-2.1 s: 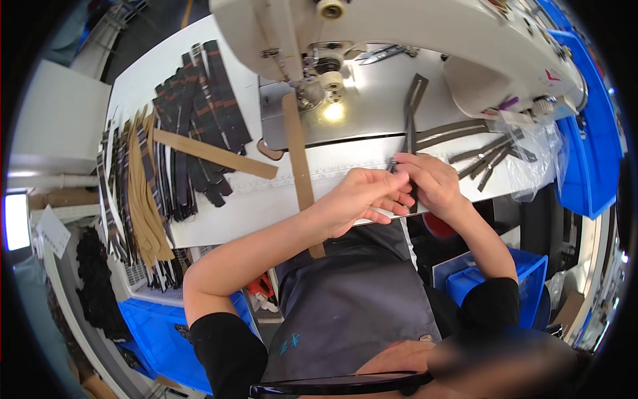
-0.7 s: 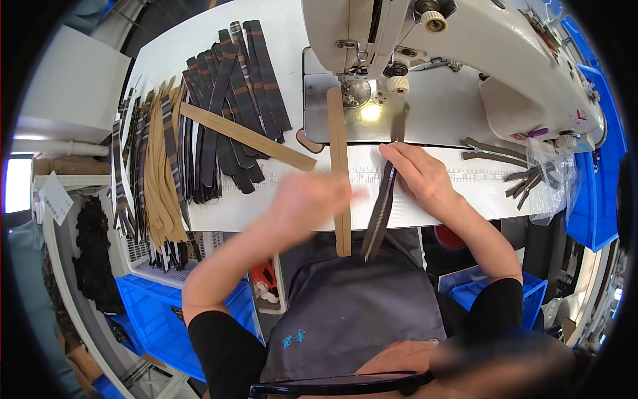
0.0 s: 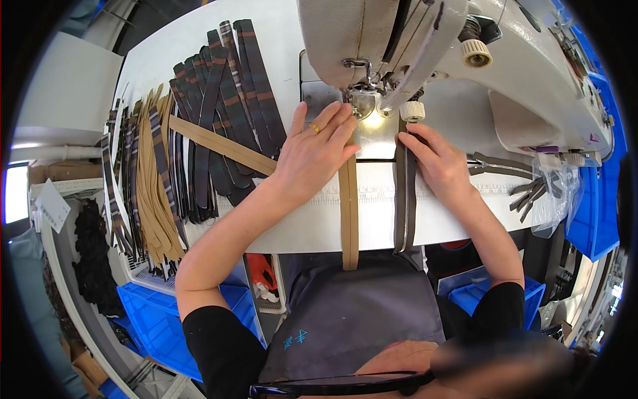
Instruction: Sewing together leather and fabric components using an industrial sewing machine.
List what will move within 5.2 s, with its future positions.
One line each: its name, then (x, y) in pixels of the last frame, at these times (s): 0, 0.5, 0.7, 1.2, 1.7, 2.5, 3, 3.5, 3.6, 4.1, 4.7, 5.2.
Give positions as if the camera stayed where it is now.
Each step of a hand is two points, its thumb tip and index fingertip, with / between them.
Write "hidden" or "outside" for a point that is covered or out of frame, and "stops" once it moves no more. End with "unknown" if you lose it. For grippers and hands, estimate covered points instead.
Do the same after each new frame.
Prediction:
dark olive metal zipper: (405, 185) (365, 177) (363, 176) (363, 178) (368, 176) (369, 171) (361, 182) (362, 180) stops
tan fabric strip: (348, 185) (346, 182) (345, 180) (346, 180) (349, 180) (341, 192) (341, 192) (353, 194) (353, 193) (350, 188) (351, 191) (355, 230)
dark plaid strip: (161, 165) (161, 165) (161, 165) (161, 165) (161, 165) (174, 181) (323, 211) (341, 186) (342, 184) (338, 182) (339, 183) (347, 185)
left hand: (357, 152)/(352, 121) (344, 143)/(343, 118) (335, 138)/(340, 118) (335, 137)/(342, 116) (342, 135)/(348, 115) (169, 116)/(159, 116) (308, 185)/(339, 156) (329, 138)/(345, 117) (330, 138)/(345, 117) (330, 134)/(344, 115) (330, 134)/(342, 116) (333, 144)/(351, 114)
right hand: (418, 152)/(408, 133) (375, 135)/(364, 124) (372, 139)/(360, 130) (373, 142)/(362, 130) (366, 145)/(361, 120) (367, 143)/(360, 121) (358, 144)/(355, 122) (358, 152)/(357, 126) (358, 152)/(357, 126) (358, 153)/(356, 127) (357, 153)/(356, 127) (365, 141)/(365, 116)

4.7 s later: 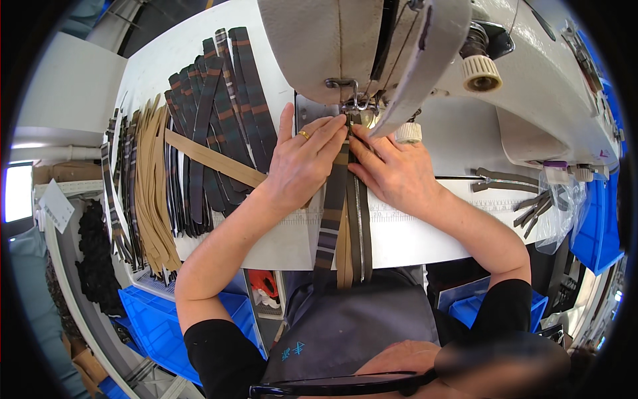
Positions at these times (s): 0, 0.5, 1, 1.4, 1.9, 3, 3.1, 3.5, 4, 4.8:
tan fabric strip: (345, 211) (348, 251) (350, 245) (350, 248) (349, 256) (345, 261) (345, 260) (344, 233) (344, 233) (350, 222)
dark plaid strip: (334, 201) (342, 203) (342, 201) (342, 202) (344, 204) (341, 201) (341, 201) (336, 220) (335, 207) (343, 209)
left hand: (327, 148)/(339, 129) (330, 158)/(349, 128) (332, 157)/(349, 125) (330, 156)/(349, 125) (333, 157)/(348, 130) (329, 152)/(345, 122) (330, 149)/(344, 119) (347, 201)/(351, 189) (332, 257)/(349, 247) (334, 266)/(343, 252)
right hand: (355, 169)/(353, 141) (363, 156)/(363, 129) (363, 151)/(363, 120) (365, 150)/(364, 122) (364, 149)/(364, 123) (375, 138)/(359, 111) (375, 139)/(359, 112) (392, 176)/(386, 162) (374, 274)/(363, 266) (362, 278)/(358, 272)

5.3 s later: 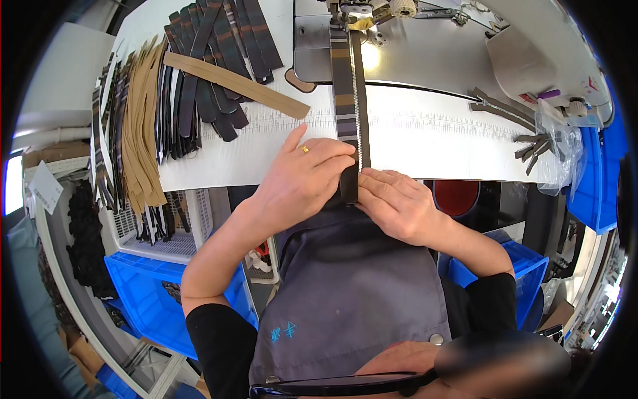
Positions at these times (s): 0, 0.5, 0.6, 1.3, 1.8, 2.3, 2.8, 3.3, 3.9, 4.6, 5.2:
dark olive metal zipper: (361, 113) (360, 114) (360, 112) (360, 109) (360, 105) (355, 71) (353, 46) (348, 37) (353, 38) (352, 37) (349, 32)
dark plaid strip: (345, 113) (345, 114) (345, 113) (344, 110) (346, 105) (341, 73) (343, 55) (340, 42) (340, 41) (339, 35) (338, 31)
left hand: (337, 178)/(347, 163) (344, 176)/(348, 161) (343, 178)/(347, 163) (337, 79)/(330, 56) (338, 74)/(333, 51) (339, 78)/(337, 51) (338, 76)/(336, 48) (333, 72)/(337, 48) (326, 58)/(334, 42) (326, 63)/(339, 51) (334, 60)/(338, 47)
right hand: (367, 198)/(363, 188) (373, 194)/(359, 168) (371, 198)/(360, 168) (374, 194)/(358, 172) (375, 189)/(359, 165) (370, 162)/(354, 130) (367, 117)/(355, 88) (361, 78)/(351, 54) (392, 34)/(381, 42) (362, 50)/(356, 41) (369, 59)/(352, 41)

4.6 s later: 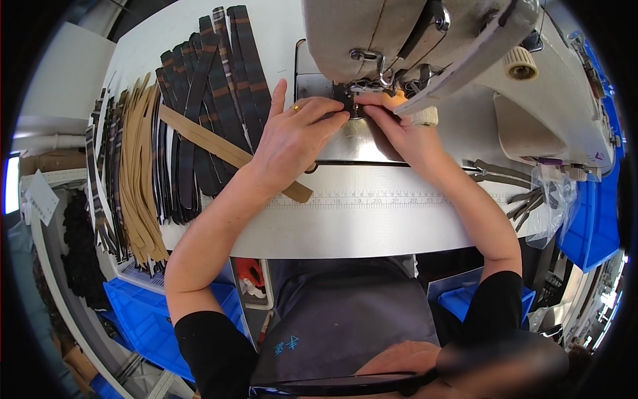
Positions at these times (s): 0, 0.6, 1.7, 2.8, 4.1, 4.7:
dark olive metal zipper: (357, 104) (354, 99) (319, 15) (415, 190) (382, 204) (367, 199)
dark plaid strip: (343, 98) (342, 94) (312, 21) (434, 188) (399, 205) (386, 204)
tan fabric strip: (230, 153) (230, 153) (230, 153) (231, 148) (334, 194) (342, 190)
left hand: (327, 129)/(342, 117) (336, 128)/(341, 112) outside (251, 185)/(261, 168) (340, 192)/(335, 144) (342, 148)/(346, 114)
right hand: (365, 115)/(361, 105) (372, 126)/(357, 108) (399, 129)/(390, 116) (423, 243)/(413, 239) (412, 180)/(386, 153) (403, 157)/(392, 134)

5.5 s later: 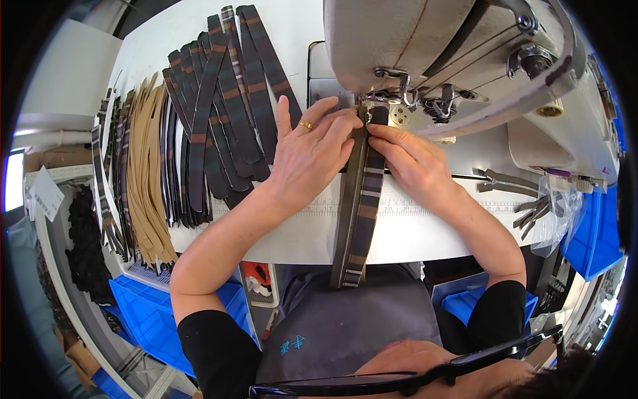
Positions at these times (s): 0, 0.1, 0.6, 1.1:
right hand: (388, 155)/(376, 139) (388, 155)/(376, 140) (390, 157)/(378, 142) (374, 159)/(369, 134)

